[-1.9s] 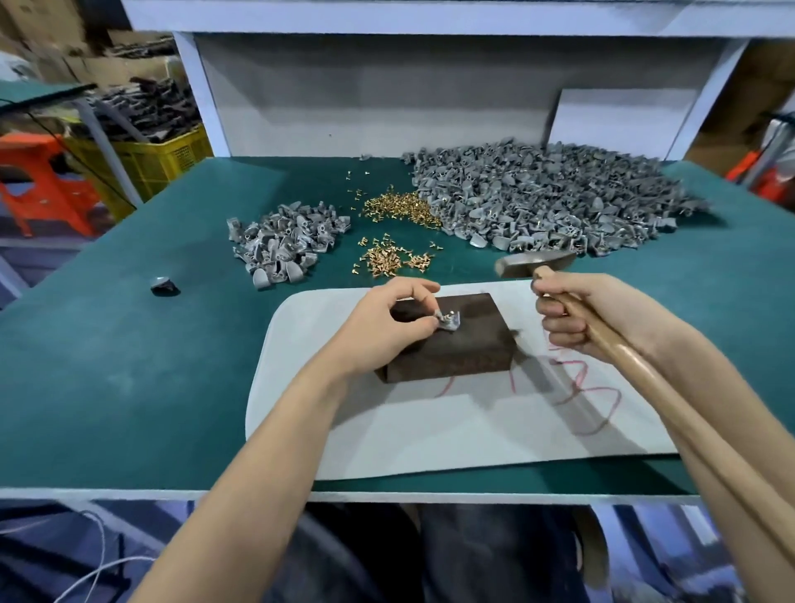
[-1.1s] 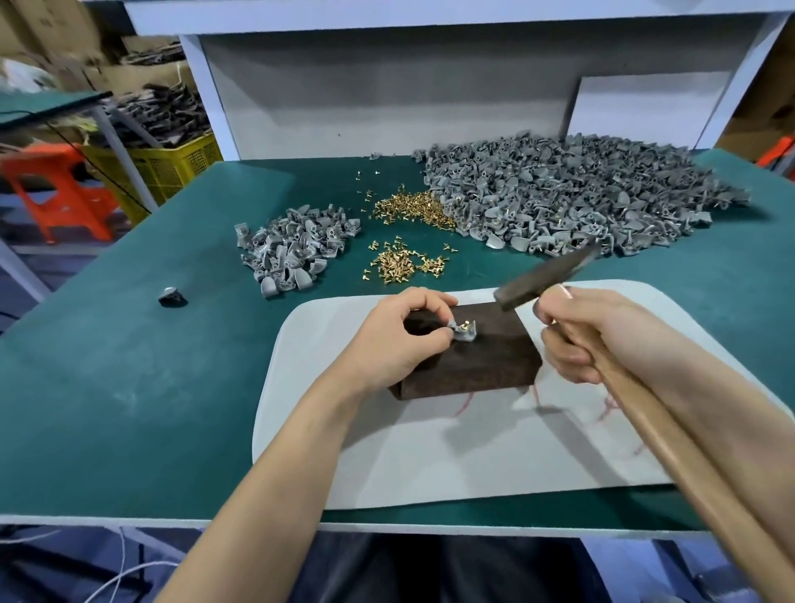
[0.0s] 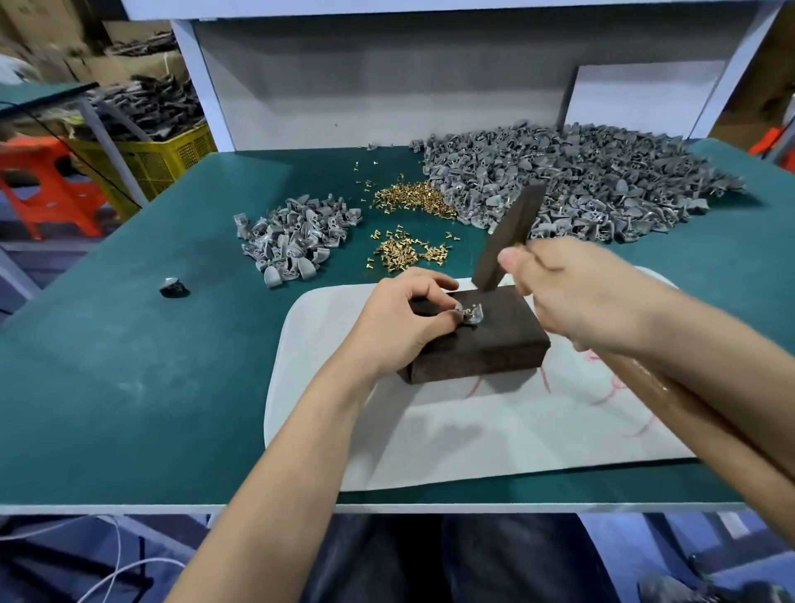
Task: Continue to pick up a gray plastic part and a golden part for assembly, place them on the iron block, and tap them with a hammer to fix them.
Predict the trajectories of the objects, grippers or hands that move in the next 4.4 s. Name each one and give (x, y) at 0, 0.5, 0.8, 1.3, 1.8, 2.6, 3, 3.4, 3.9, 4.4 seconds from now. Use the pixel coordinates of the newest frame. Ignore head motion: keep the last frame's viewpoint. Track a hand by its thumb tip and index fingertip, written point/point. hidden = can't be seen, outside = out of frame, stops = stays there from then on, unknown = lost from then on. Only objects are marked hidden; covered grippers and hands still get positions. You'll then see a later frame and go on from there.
wooden-handled hammer: (640, 379) (637, 360) (619, 399) (616, 397) (621, 391) (619, 376) (591, 395) (593, 365) (591, 380) (640, 372)
right hand: (500, 245)/(520, 291) (503, 228)/(524, 280) (491, 247)/(512, 294) (490, 249)/(513, 296) (491, 250)/(512, 298) (508, 287)/(533, 296) (482, 309)/(487, 313) (479, 298)/(483, 307) (478, 299)/(474, 294) (500, 269)/(537, 294)

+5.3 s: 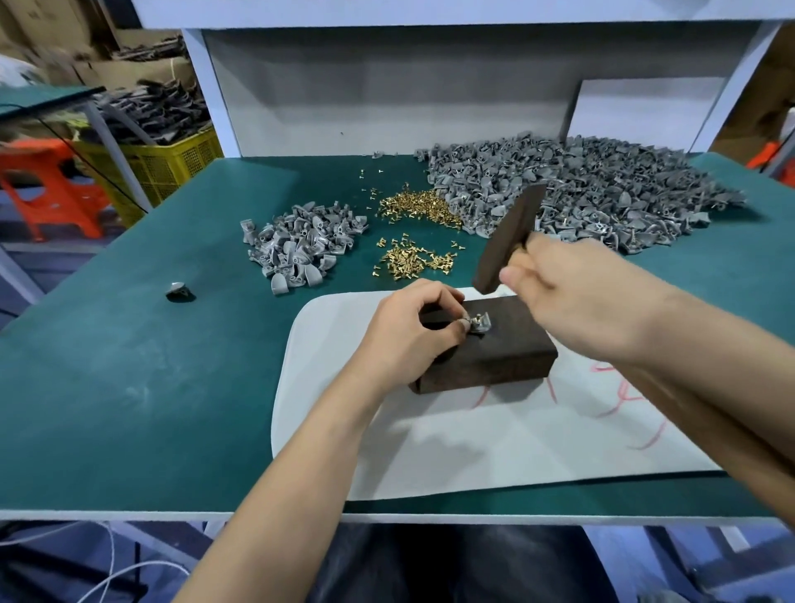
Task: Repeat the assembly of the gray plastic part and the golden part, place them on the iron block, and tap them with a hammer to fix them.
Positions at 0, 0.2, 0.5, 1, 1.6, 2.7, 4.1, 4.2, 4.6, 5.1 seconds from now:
wooden-handled hammer: (646, 383) (649, 363) (645, 339) (638, 346) (619, 337) (628, 391) stops
gray plastic part with golden pin: (478, 323) (478, 324) (482, 320) (479, 322) (545, 147) hidden hidden hidden hidden hidden
gray plastic part: hidden hidden hidden hidden hidden (524, 265) (490, 253) (493, 256) (485, 259) (490, 267)
small golden pin: hidden hidden hidden hidden hidden hidden (509, 253) (501, 255) (494, 265) hidden
left hand: (464, 324)/(463, 321) (463, 325)/(462, 322) (466, 321)/(463, 326) (464, 320)/(466, 328) (509, 157)/(501, 170) (521, 262)/(518, 243) (492, 268)/(492, 231) (497, 271)/(496, 242) (490, 272)/(484, 250) (493, 277)/(492, 258)
right hand: (494, 273)/(520, 295) (500, 261)/(529, 291) (537, 214)/(546, 246) (537, 284)/(549, 306) (525, 292)/(553, 314) (527, 265)/(527, 265) (510, 255)/(510, 252) (507, 258)/(500, 259) (496, 264)/(497, 267) (490, 267)/(494, 270)

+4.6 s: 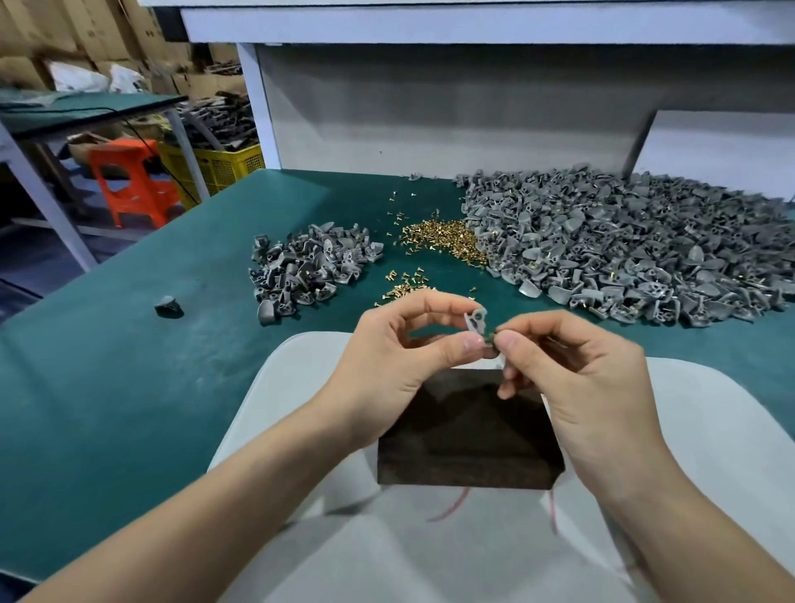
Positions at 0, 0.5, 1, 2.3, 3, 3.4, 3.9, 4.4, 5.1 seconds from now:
gray plastic part: (479, 328) (484, 341) (485, 345) (487, 343) (488, 349) (484, 346) (485, 349) (487, 352) (480, 341)
left hand: (482, 348)/(481, 316) (485, 356)/(490, 329) (483, 366)/(485, 339) (481, 357)/(495, 334) (479, 353)/(500, 335) (477, 355)/(490, 336) (480, 359)/(492, 337) (481, 362)/(493, 339) (475, 353)/(491, 339)
right hand: (494, 337)/(493, 342) (487, 338)/(489, 345) (488, 348)/(493, 357) (487, 348)/(492, 353) (499, 350)/(501, 359) (497, 349)/(499, 362) (496, 351)/(502, 366) (493, 354)/(499, 370) (564, 310)/(563, 324)

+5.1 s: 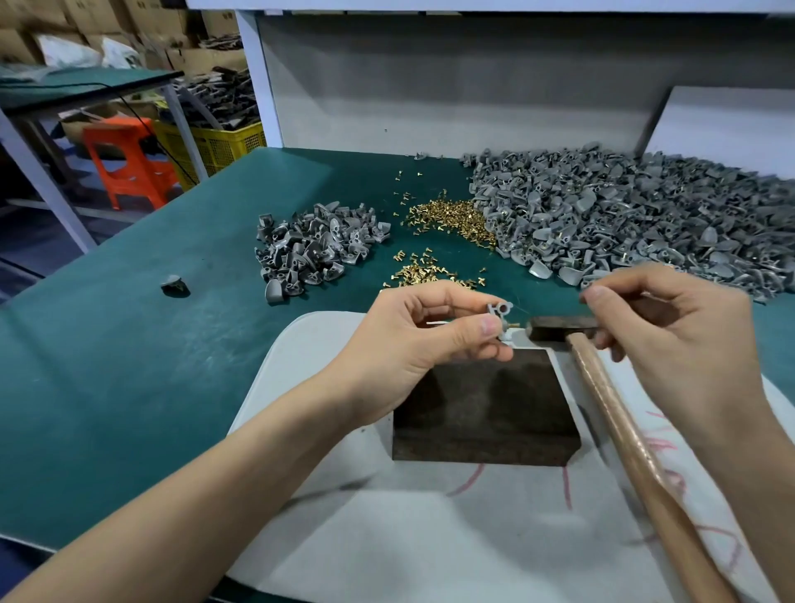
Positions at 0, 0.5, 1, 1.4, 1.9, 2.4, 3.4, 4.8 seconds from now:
wooden-handled hammer: (634, 448) (672, 446) (701, 519) (673, 547) (691, 533) (683, 532) (646, 569) (646, 569)
gray plastic part: (499, 318) (495, 330) (471, 380) (471, 380) (471, 384) (471, 382) (461, 378) (462, 370)
small golden pin: (514, 326) (507, 328) (472, 375) (471, 377) (470, 379) (472, 377) hidden hidden
left hand: (495, 330)/(511, 316) (493, 341)/(487, 324) (461, 379)/(453, 378) (451, 378)/(447, 377) (453, 380)/(452, 382) (452, 383)/(451, 383) (452, 379)/(450, 373) (451, 378)/(449, 373)
right hand: (583, 288)/(582, 302) (576, 362)/(607, 385) (521, 317)/(549, 363) (489, 318)/(520, 368) (505, 301)/(543, 356) (511, 310)/(544, 363) (461, 373)/(461, 366) (465, 362)/(469, 368)

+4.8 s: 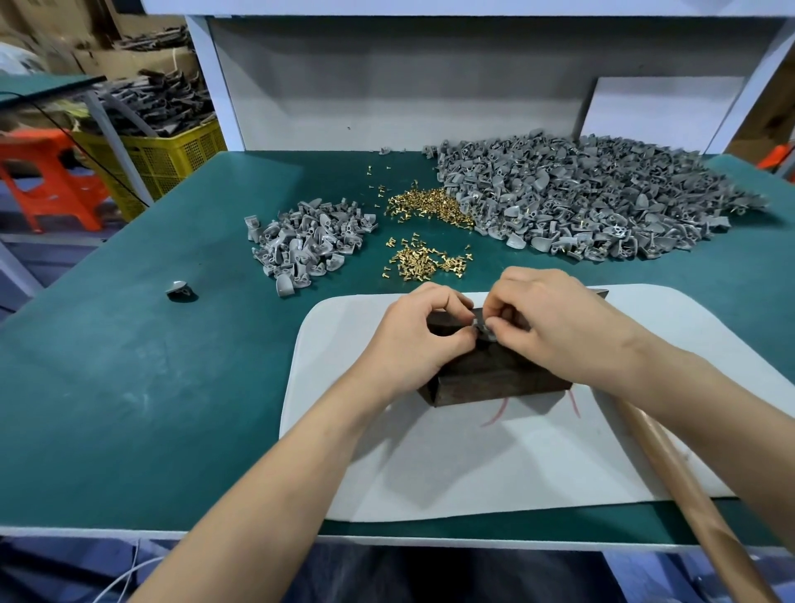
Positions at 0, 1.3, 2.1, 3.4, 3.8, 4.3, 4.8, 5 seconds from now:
wooden-handled hammer: (646, 433) (646, 433) (646, 433) (666, 410) (673, 408) (665, 431) (661, 428) (657, 437)
right hand: (484, 316)/(486, 322) (485, 323)/(489, 327) (556, 270)/(557, 274) (525, 270)/(543, 306) (535, 258)/(551, 298) (520, 284)/(534, 316) (512, 276)/(529, 308) (511, 271)/(526, 302)

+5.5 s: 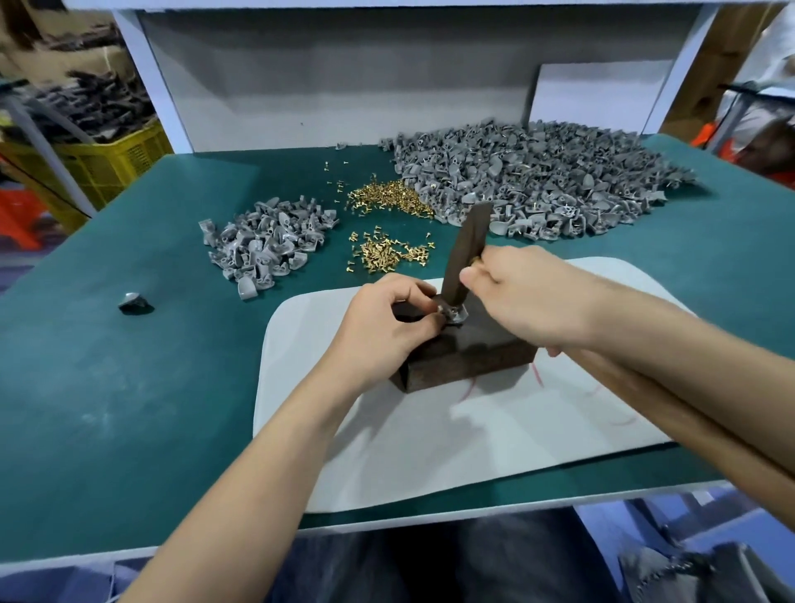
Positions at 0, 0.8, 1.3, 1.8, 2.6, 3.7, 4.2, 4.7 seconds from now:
wooden-handled hammer: (611, 375) (617, 379) (610, 347) (600, 350) (599, 373) stops
right hand: (464, 256)/(477, 284) (474, 251)/(487, 284) (521, 252)/(530, 268) (510, 262)/(514, 283) (498, 258)/(503, 258) (445, 294)/(444, 298) (442, 295)/(445, 301) (457, 300)/(454, 302)

